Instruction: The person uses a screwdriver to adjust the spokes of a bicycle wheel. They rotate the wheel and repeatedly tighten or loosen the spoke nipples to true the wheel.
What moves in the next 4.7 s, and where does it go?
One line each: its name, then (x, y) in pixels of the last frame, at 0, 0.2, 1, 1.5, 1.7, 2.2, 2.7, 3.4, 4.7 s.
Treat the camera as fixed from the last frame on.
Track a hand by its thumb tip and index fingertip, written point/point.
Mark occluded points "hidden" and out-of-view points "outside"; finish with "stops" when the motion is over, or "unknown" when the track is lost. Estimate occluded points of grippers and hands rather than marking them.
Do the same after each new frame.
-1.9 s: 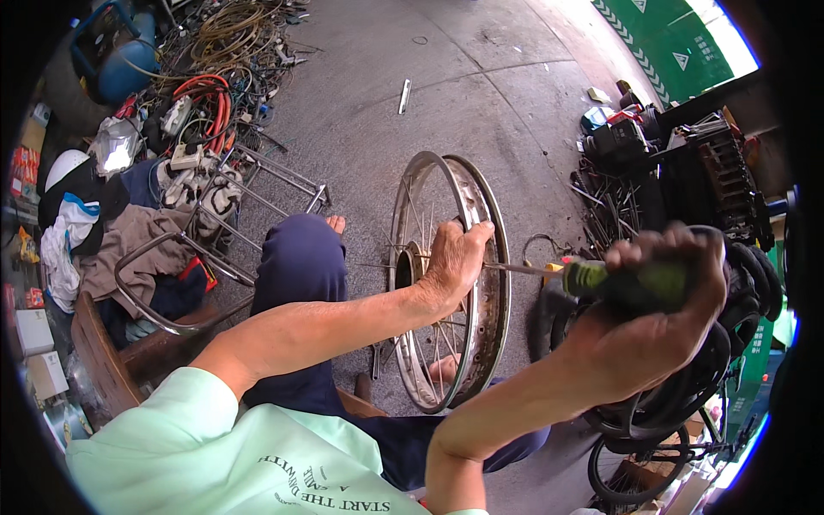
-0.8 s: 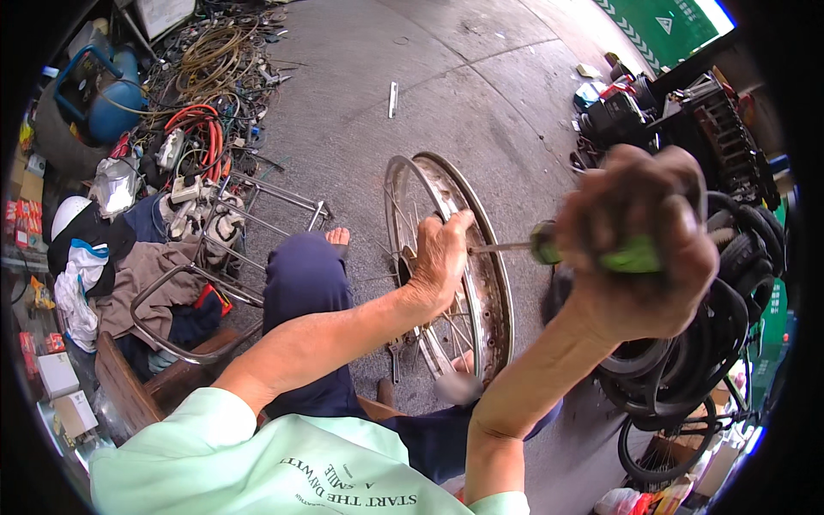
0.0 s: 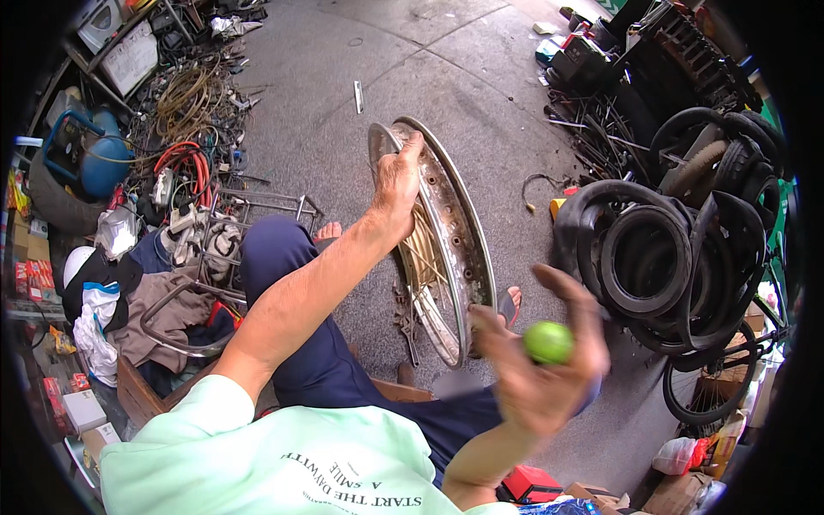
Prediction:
metal spoked wheel: (434, 242) (434, 236) (422, 224) (422, 226) (416, 228) (406, 224) (414, 222) (417, 219) (410, 221)
green and black screwdriver: (547, 342) (475, 318) (514, 278) (613, 271) (566, 213) (518, 179) (515, 56) (475, 124) (424, 123)
left hand: (415, 135)/(430, 155) (409, 127)/(428, 150) (443, 238)/(452, 233) (426, 218)/(440, 224) (436, 188)/(449, 203) (438, 191)/(443, 214) (449, 202)/(455, 219) (435, 200)/(451, 200) (441, 191)/(457, 208)
right hand: (474, 315)/(553, 266) (444, 313)/(498, 263) (487, 290)/(502, 225) (732, 236)/(695, 207) (706, 135)/(654, 136) (659, 60)/(596, 85) outside (599, 53)/(557, 57) outside/(452, 45)

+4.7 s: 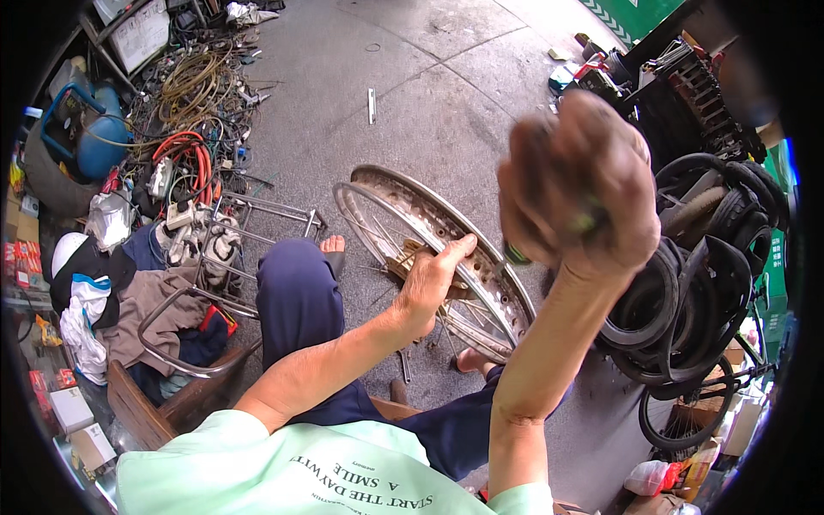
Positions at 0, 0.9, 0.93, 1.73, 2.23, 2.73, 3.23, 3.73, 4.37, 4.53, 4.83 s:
green and black screwdriver: (530, 242) (530, 266) (527, 257) (513, 261) (523, 263) (551, 214) (556, 233) (557, 225) (557, 231) (568, 225) (567, 238)
right hand: (616, 119)/(566, 161) (676, 158)/(622, 217) (648, 122)/(597, 171) (658, 161)/(603, 188) (591, 107)/(567, 132) (578, 174)/(586, 140) (574, 184)/(611, 170) (567, 195)/(612, 157) (580, 214)/(603, 152) (588, 187)/(620, 143) (578, 213)/(604, 170)

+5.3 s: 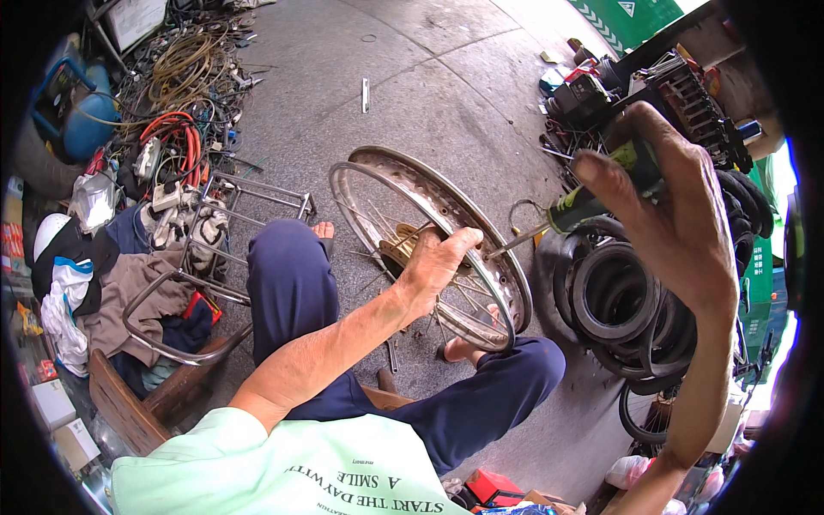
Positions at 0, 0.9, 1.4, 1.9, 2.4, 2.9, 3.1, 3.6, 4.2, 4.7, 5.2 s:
green and black screwdriver: (573, 209) (579, 214) (577, 208) (581, 206) (586, 212) (580, 211) (578, 211) (583, 217) (582, 215) (580, 218) (588, 221)
left hand: (479, 232)/(486, 242) (482, 239)/(482, 241) (479, 246)/(484, 253) (476, 276)/(488, 263) (478, 276)/(486, 266) (479, 275)/(483, 270) (479, 273)/(478, 269) (477, 275)/(478, 265) stops
right hand: (610, 200)/(611, 153) (604, 183)/(633, 166) (599, 179)/(611, 151) (604, 180)/(627, 154) (610, 208)/(629, 167) (604, 201)/(624, 162) (598, 184)/(625, 168) (616, 186)/(637, 168) (611, 205)/(630, 164) (617, 178)/(630, 164) (616, 194)/(633, 167)

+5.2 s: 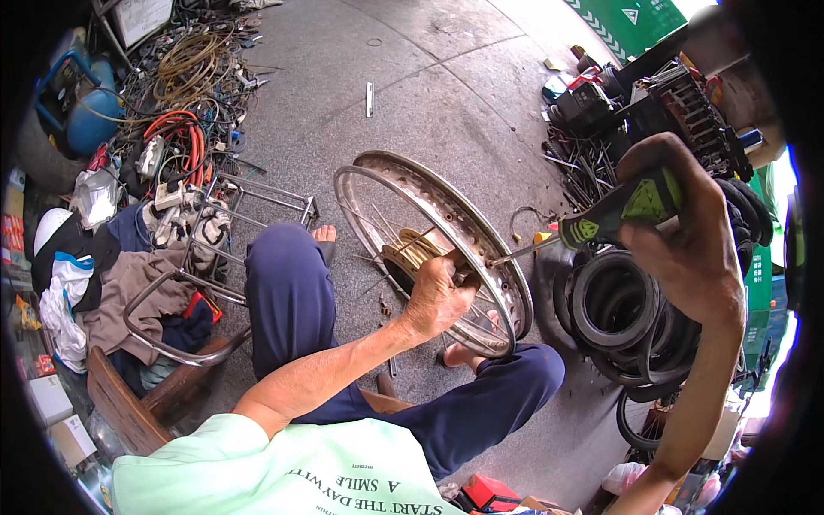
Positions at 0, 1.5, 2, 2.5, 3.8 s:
green and black screwdriver: (587, 227) (585, 226) (592, 234) (644, 273) (528, 263)
left hand: (475, 281)/(480, 266) (474, 279)/(482, 263) (486, 268)/(483, 250) (487, 261)/(477, 248) (456, 334)/(449, 316)
right hand: (615, 201)/(631, 174) (618, 193)/(625, 170) (610, 202)/(637, 180) (705, 289)/(714, 270) (575, 284)/(558, 281)

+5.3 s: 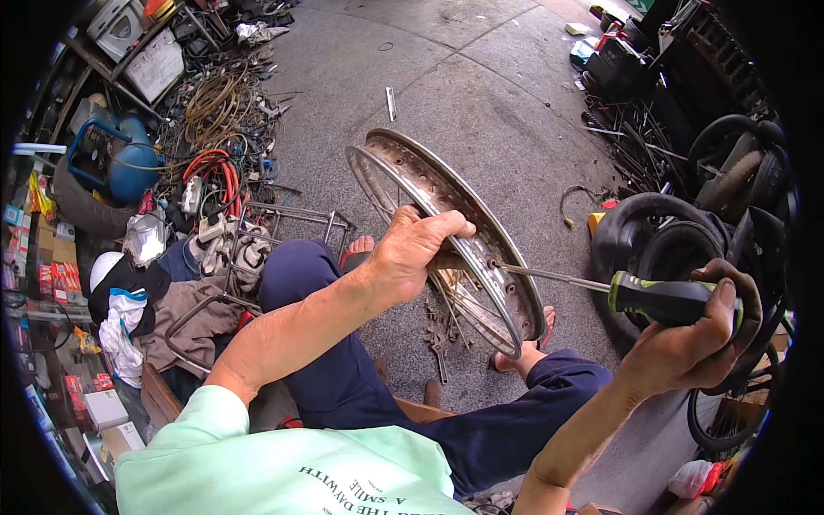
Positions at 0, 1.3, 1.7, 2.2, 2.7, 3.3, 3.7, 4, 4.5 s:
green and black screwdriver: (624, 292) (613, 298) (608, 292) (582, 274) (587, 268) (575, 286) (619, 321) (613, 345) (599, 328)
left hand: (469, 224)/(469, 227) (467, 225)/(468, 226) (472, 204)/(478, 212) (474, 210)/(480, 216) (473, 198)/(476, 211) (455, 188)/(466, 200) (452, 177)/(459, 187) (456, 179)/(463, 190) (457, 185)/(465, 194)
right hand: (723, 295)/(726, 269) (699, 294)/(721, 280) (746, 297)/(724, 269) (750, 353)/(716, 321) (746, 261)/(700, 219) (712, 406)/(686, 364) (738, 367)/(712, 349) (726, 385)/(698, 372) (708, 341)/(674, 318)

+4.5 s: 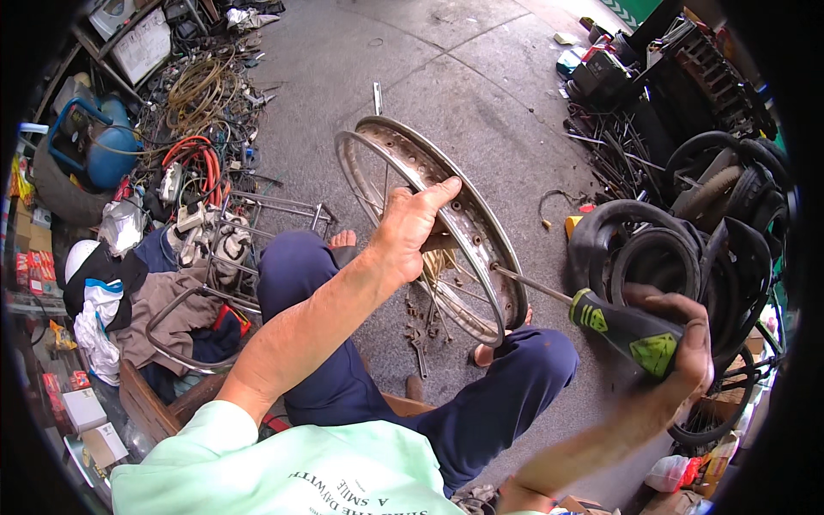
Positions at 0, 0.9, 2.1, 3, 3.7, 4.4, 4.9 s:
metal spoked wheel: (433, 232) (428, 222) (419, 220) (428, 206) (426, 237) (422, 231) (427, 216)
green and black screwdriver: (594, 313) (596, 362) (639, 290) (543, 214) (549, 234) (527, 224) (536, 193)
left hand: (454, 180)/(460, 189) (471, 198)/(484, 216) (409, 130)/(433, 146) (396, 118)/(414, 130) (374, 152)/(394, 163) (457, 262)/(468, 251) (450, 207)/(461, 202)
right hand: (692, 321)/(659, 303) (606, 376)/(616, 387) (599, 336)/(614, 330) (514, 237)/(523, 237) (505, 265)/(526, 266) (494, 255)/(505, 256) (503, 221)/(514, 224)

